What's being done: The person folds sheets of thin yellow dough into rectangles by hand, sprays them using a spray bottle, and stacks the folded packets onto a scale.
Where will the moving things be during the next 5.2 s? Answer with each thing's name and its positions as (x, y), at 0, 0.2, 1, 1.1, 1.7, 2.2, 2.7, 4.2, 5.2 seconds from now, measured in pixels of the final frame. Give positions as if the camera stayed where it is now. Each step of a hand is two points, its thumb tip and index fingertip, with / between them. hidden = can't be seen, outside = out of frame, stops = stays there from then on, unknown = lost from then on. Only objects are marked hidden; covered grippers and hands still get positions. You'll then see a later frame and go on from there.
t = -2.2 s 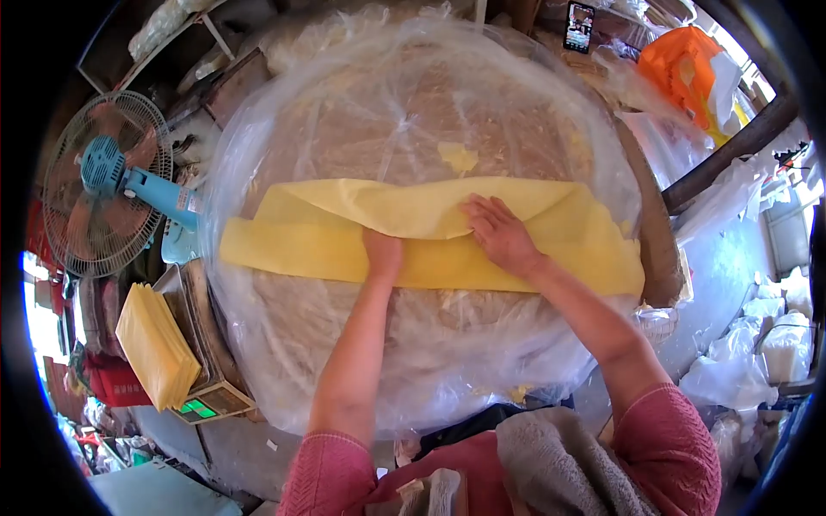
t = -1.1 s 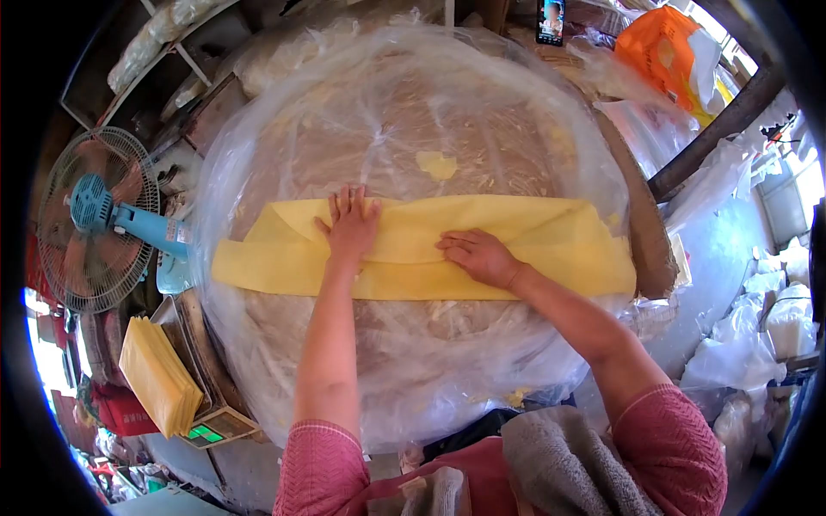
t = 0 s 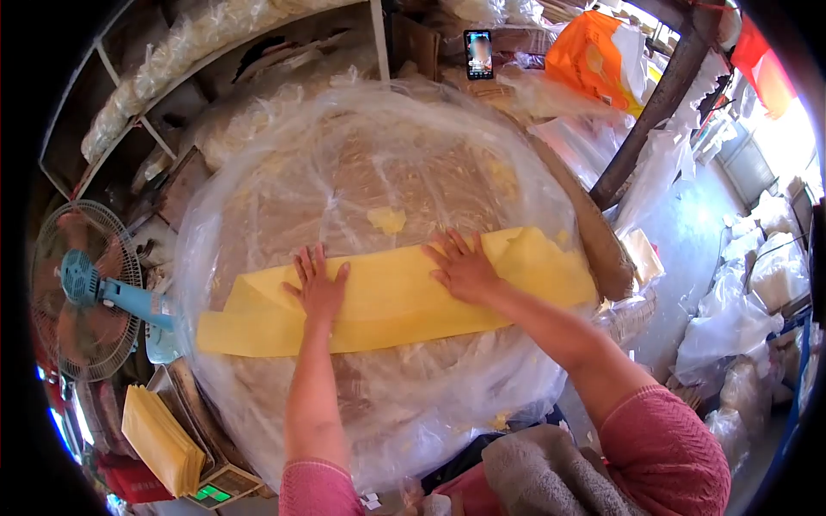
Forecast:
thin yellow dough sheet: (398, 297) (401, 295) (430, 292) (426, 308) (408, 314) (406, 321) (407, 326) (398, 298) (423, 335)
left hand: (347, 268)/(316, 247) (391, 327)/(367, 288) (366, 304)/(375, 279) (357, 300)/(362, 274) (433, 412)/(443, 387) (397, 385)/(389, 394) (407, 402)/(388, 382) (346, 287)/(336, 273) (366, 335)/(356, 315)
right hand: (435, 273)/(429, 246) (442, 269)/(434, 243) (499, 268)/(500, 264) (497, 294)/(496, 296) (503, 341)/(475, 333) (488, 354)/(492, 351) (467, 349)/(480, 345) (437, 278)/(440, 260) (442, 241)/(441, 246)

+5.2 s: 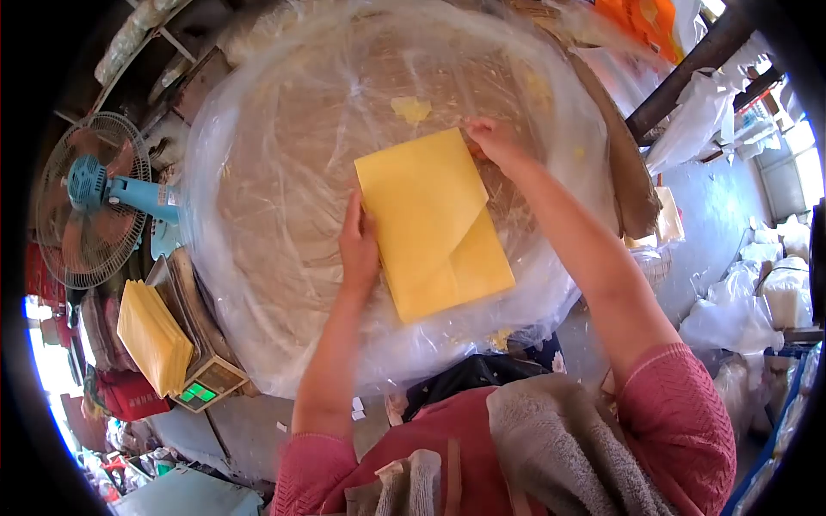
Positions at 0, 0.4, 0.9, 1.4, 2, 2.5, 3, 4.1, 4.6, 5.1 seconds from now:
thin yellow dough sheet: (432, 224) (434, 229) (431, 226) (435, 220) (434, 215) (425, 204) (417, 193) (426, 194) (289, 259) (213, 328)
left hand: (372, 215)/(364, 194) (418, 268)/(408, 249) (441, 287)/(428, 279) (432, 316)/(435, 282) (418, 306)/(433, 275) (382, 258)/(379, 251) (388, 217)/(364, 190) (411, 194)/(389, 166) (278, 279)/(268, 258) (242, 373)/(210, 347)
right hand: (466, 133)/(464, 139) (462, 187)/(470, 178) (464, 231)/(443, 206) (494, 235)/(458, 220) (490, 252)/(466, 234) (477, 217)/(478, 213) (464, 188)/(473, 188) (443, 191)/(444, 157) (454, 231)/(432, 181) (227, 312)/(232, 288)

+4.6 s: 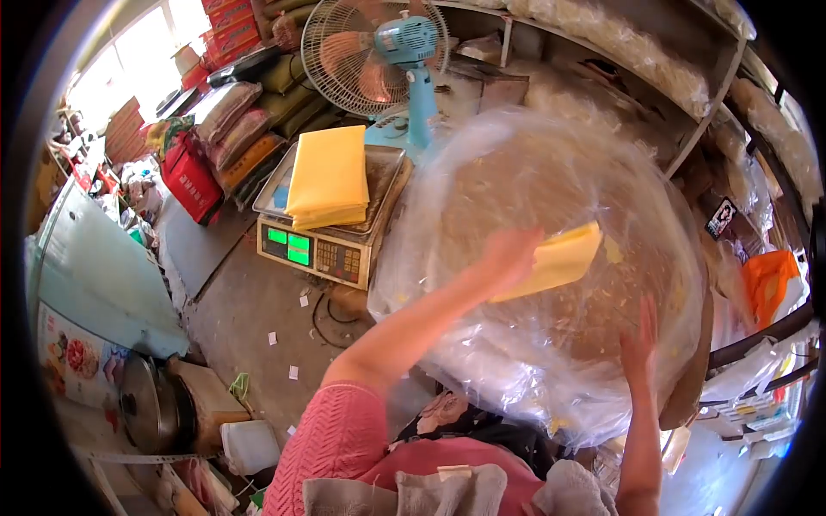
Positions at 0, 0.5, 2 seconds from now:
thin yellow dough sheet: (552, 262) (480, 239) (325, 162)
left hand: (533, 264)/(538, 248) (464, 282)/(446, 243) (301, 183)/(296, 163)
right hand: (622, 330)/(640, 296) (516, 246)/(523, 239) (571, 345)/(574, 326)

